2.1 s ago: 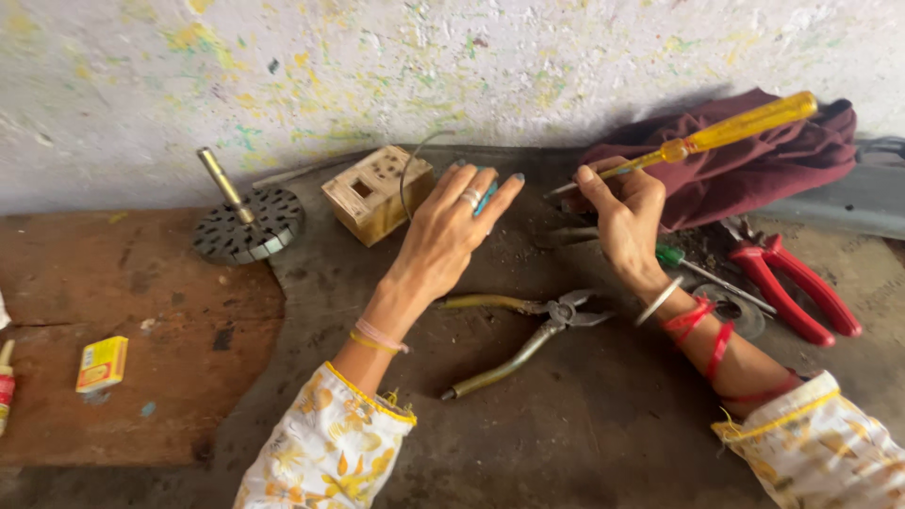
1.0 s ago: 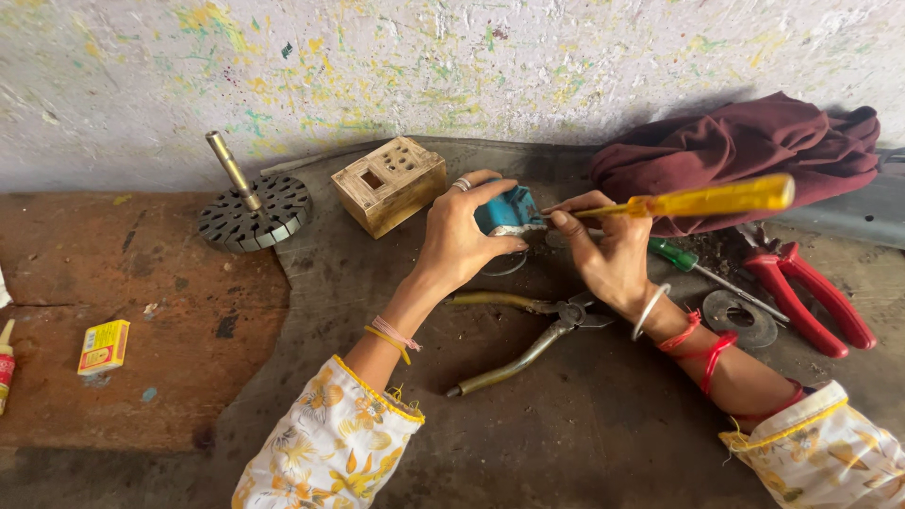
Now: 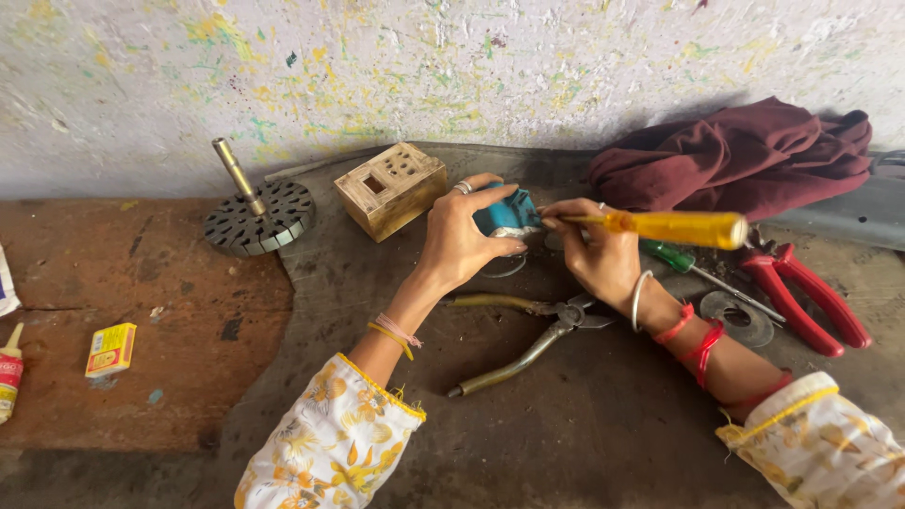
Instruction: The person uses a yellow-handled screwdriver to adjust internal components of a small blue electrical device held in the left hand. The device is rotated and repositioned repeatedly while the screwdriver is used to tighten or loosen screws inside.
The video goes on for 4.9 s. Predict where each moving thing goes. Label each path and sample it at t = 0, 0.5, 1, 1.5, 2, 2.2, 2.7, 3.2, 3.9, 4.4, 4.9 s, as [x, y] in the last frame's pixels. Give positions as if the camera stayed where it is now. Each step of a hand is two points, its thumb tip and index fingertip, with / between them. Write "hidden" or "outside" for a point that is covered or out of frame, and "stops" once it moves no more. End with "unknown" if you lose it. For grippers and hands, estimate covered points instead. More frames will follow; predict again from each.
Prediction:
yellow-handled screwdriver: [625, 222] [627, 196] [636, 211] [631, 192] [625, 198] [629, 210] [619, 197] [625, 197] [628, 204] [618, 211] [619, 211]
right hand: [551, 217]/[553, 212] [561, 209]/[558, 207] [556, 210]/[553, 204] [558, 205]/[555, 202] [555, 203]/[552, 199] [551, 207]/[548, 200] [548, 203]/[547, 194] [554, 213]/[554, 208] stops

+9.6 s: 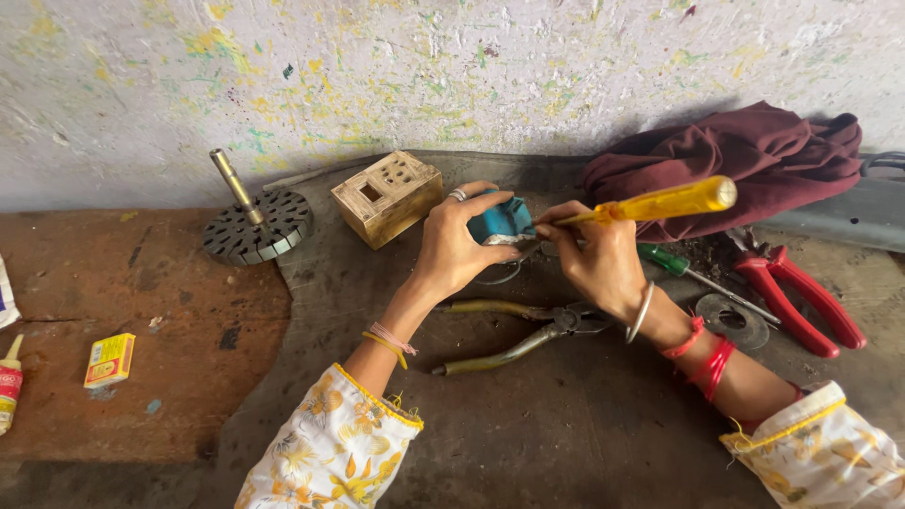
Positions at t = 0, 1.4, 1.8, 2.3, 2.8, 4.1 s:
yellow-handled screwdriver: [614, 212] [654, 196] [647, 176] [655, 177] [645, 175] [626, 169]
right hand: [549, 224]/[548, 221] [566, 202]/[564, 198] [561, 203]/[560, 202] [567, 202]/[564, 204] [561, 206]/[559, 208] [538, 202]/[538, 203]

